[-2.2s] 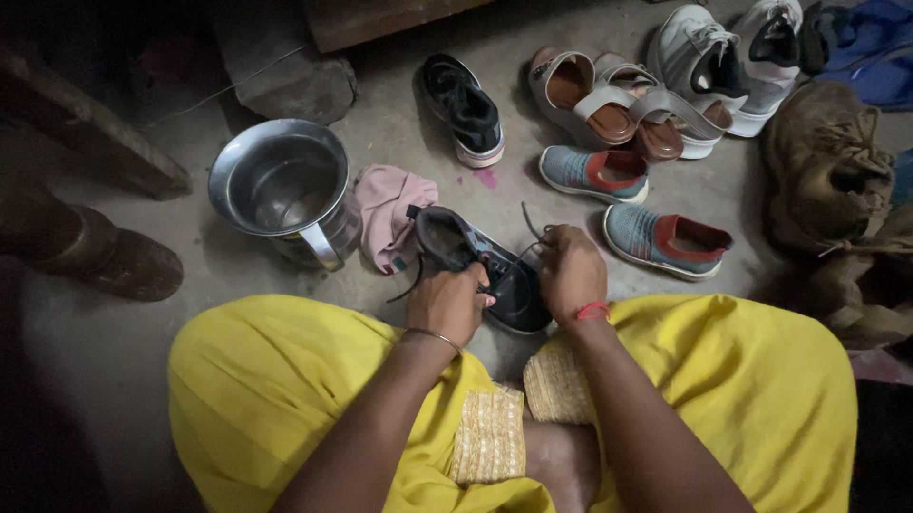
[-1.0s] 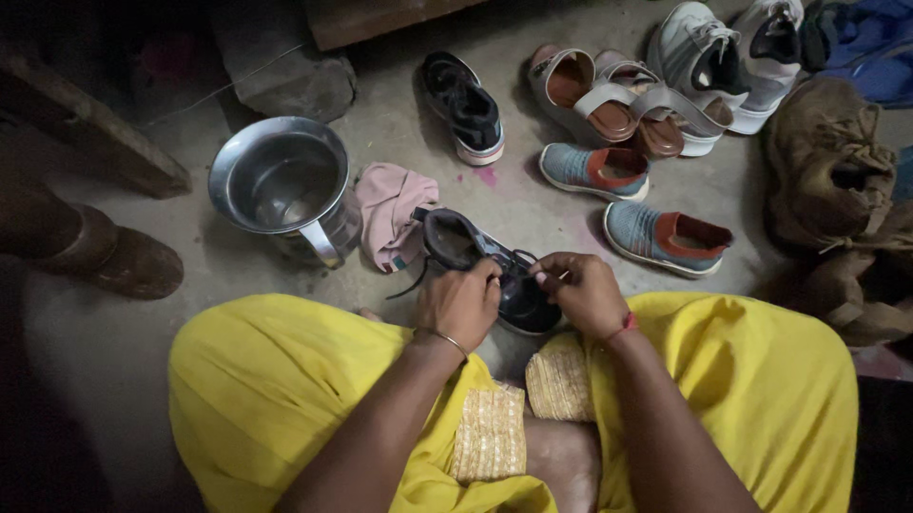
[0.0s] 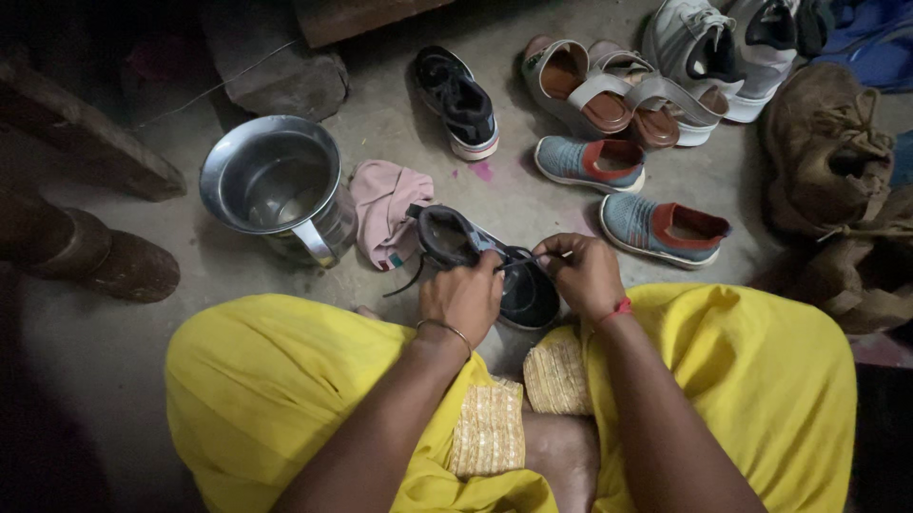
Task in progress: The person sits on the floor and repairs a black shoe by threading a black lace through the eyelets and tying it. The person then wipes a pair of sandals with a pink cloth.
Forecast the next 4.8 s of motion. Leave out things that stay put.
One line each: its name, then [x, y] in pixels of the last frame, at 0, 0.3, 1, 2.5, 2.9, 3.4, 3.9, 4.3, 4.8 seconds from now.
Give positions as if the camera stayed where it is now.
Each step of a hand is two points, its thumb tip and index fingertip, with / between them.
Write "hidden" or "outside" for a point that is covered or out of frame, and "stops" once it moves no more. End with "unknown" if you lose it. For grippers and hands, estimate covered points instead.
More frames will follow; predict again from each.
black sneaker: [486, 264] [488, 263] [488, 264] [475, 258] [476, 258] [472, 255] [468, 248] [489, 263] [482, 254]
black shoelace: [522, 259] [521, 261] [475, 257] [484, 274] [484, 275] [481, 275] [479, 276] [484, 287] [489, 269]
left hand: [500, 274]/[491, 268] [499, 274]/[497, 266] [444, 247]/[440, 253] [473, 283]/[476, 273] [474, 286]/[477, 270] [475, 283]/[471, 262] [477, 283]/[472, 263] [490, 288]/[495, 272] [481, 262]/[479, 279]
right hand: [542, 261]/[540, 255] [540, 261]/[536, 255] [521, 270]/[526, 239] [511, 282]/[491, 270] [510, 284]/[499, 259] [508, 290]/[483, 256] [488, 285]/[487, 271] [442, 367]/[442, 353] [491, 315]/[536, 245]

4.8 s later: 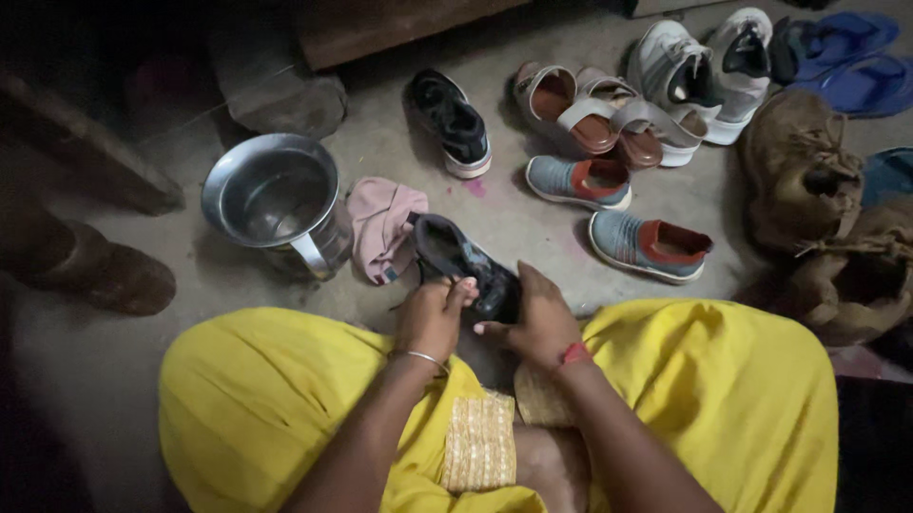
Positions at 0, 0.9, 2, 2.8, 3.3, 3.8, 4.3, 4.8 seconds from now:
black shoelace: [479, 285] [469, 284] [474, 295] [482, 298] [487, 296] [480, 298] [474, 298] [477, 306]
left hand: [471, 278]/[469, 295] [468, 313]/[447, 300] [463, 304]/[456, 307] [470, 289]/[462, 317] [467, 287]/[457, 281] [465, 316]/[465, 293] [460, 311]/[459, 294] [459, 303]/[460, 287]
right hand: [482, 330]/[524, 261] [481, 328]/[515, 275] [498, 313]/[501, 280] [497, 298]/[496, 309] [503, 309]/[502, 297] [490, 302]/[503, 290] [487, 295]/[498, 289] [456, 340]/[468, 333]

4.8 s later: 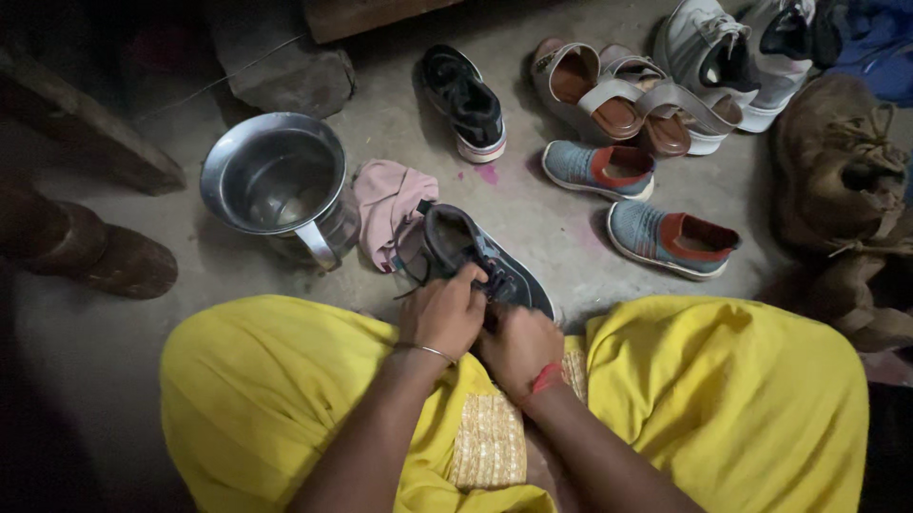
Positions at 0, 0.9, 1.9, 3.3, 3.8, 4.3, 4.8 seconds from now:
black shoelace: [495, 296] [580, 264] [506, 281] [472, 269] [471, 284] stops
left hand: [476, 294]/[477, 276] [483, 287]/[482, 275] [487, 277]/[485, 284] [462, 259]/[460, 273] [458, 292]/[461, 273] stops
right hand: [472, 332]/[484, 324] [712, 228]/[692, 240] [531, 291]/[523, 277] [485, 284]/[483, 271] [507, 282]/[486, 274] [489, 291]/[478, 280] [485, 288]/[473, 274]

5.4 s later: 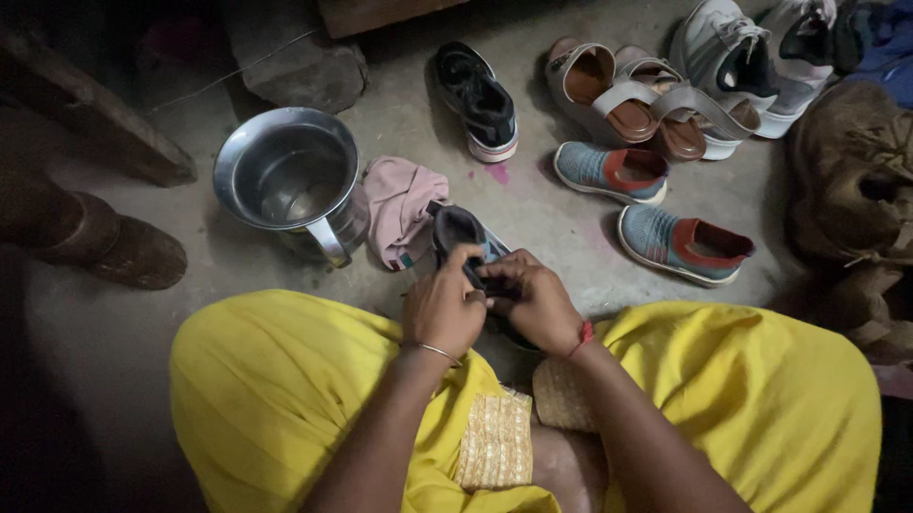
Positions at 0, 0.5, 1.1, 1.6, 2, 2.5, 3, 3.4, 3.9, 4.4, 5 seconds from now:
black sneaker: [485, 264] [479, 262] [491, 274] [490, 288] [491, 287] [487, 284] [485, 288] stops
black shoelace: [485, 284] [483, 283] [491, 314] [562, 270] [526, 263] [485, 280] [494, 294] [494, 301] [485, 297] [483, 293] [477, 294]
left hand: [479, 293]/[477, 254] [478, 278]/[486, 265] [465, 305]/[495, 276] [465, 302]/[471, 305] [463, 281]/[461, 281] [481, 257]/[489, 257] [453, 249]/[453, 255] [465, 273]/[461, 274] [459, 280]/[462, 283] [460, 279]/[463, 283] [449, 255]/[446, 257]
right hand: [489, 304]/[480, 273] [490, 297]/[485, 284] [495, 397]/[496, 399] [684, 243]/[680, 239] [631, 240]/[622, 240] [481, 336]/[512, 274] [531, 296]/[525, 265] [515, 329]/[494, 323] [497, 304]/[494, 306] [492, 298]/[493, 298] [482, 293]/[498, 288]

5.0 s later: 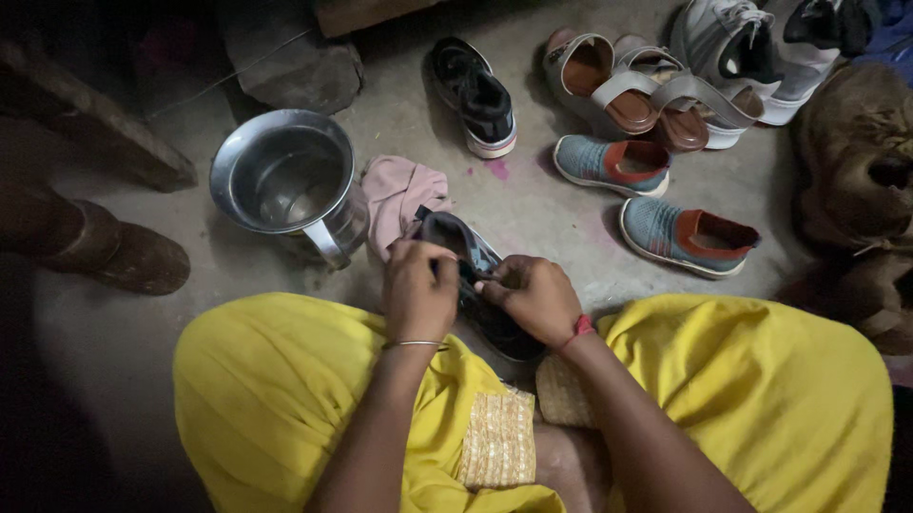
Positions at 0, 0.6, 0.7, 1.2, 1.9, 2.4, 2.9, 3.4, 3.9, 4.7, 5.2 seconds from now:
black sneaker: [484, 288] [485, 289] [485, 288] [487, 287] [476, 294] [474, 295] [473, 297] [465, 285] [479, 287] [484, 296] [493, 301]
black shoelace: [478, 289] [523, 226] [549, 214] [518, 242] [474, 264] [470, 266] [467, 270] [458, 288] [411, 291] [450, 292] [484, 269]
left hand: [448, 251]/[445, 253] [442, 241]/[448, 239] [448, 257]/[445, 244] [453, 290]/[458, 265] [450, 287]/[453, 273] [449, 287]/[454, 273] [448, 290]/[432, 266] [460, 291]/[448, 298] [354, 262]/[365, 273] [435, 271]/[437, 239] [467, 266]/[470, 260]
right hand: [483, 288]/[499, 283] [576, 214]/[570, 209] [622, 203]/[611, 191] [587, 231]/[576, 223] [491, 282]/[474, 267] [490, 286]/[471, 272] [478, 289]/[460, 273] [481, 310]/[465, 247] [476, 305]/[511, 243] [524, 289]/[472, 245] [506, 283]/[488, 258]

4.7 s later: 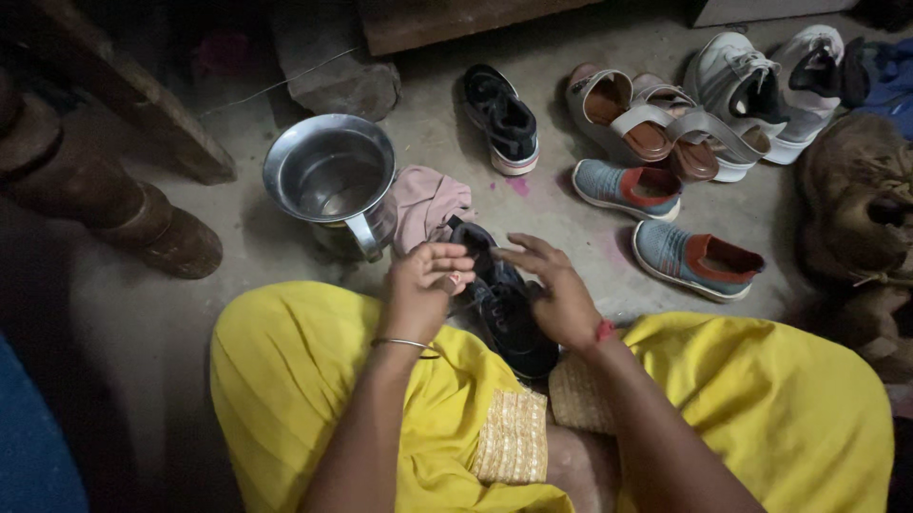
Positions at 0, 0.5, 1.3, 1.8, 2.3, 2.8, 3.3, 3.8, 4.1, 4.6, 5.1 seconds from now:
black shoelace: [471, 296] [505, 276] [506, 290] [513, 298] [518, 300] [510, 303] [518, 298] [511, 290] stops
left hand: [458, 276]/[462, 245] [490, 272]/[492, 267] [498, 288]/[495, 285] [505, 282]/[500, 280] [517, 287]/[511, 283] [486, 278]/[495, 271] [513, 282]/[513, 276] [516, 285]/[516, 267] [513, 286]/[516, 264] [508, 290]/[524, 260] [510, 288]/[519, 269]
right hand: [542, 298]/[496, 252] [524, 291]/[509, 266] [515, 286]/[521, 275] [528, 284]/[520, 277] [530, 284]/[520, 277] [528, 288]/[518, 281] [527, 289]/[519, 281] [527, 287]/[519, 279] [527, 285]/[517, 279] [523, 291]/[519, 284] [516, 292]/[514, 282]

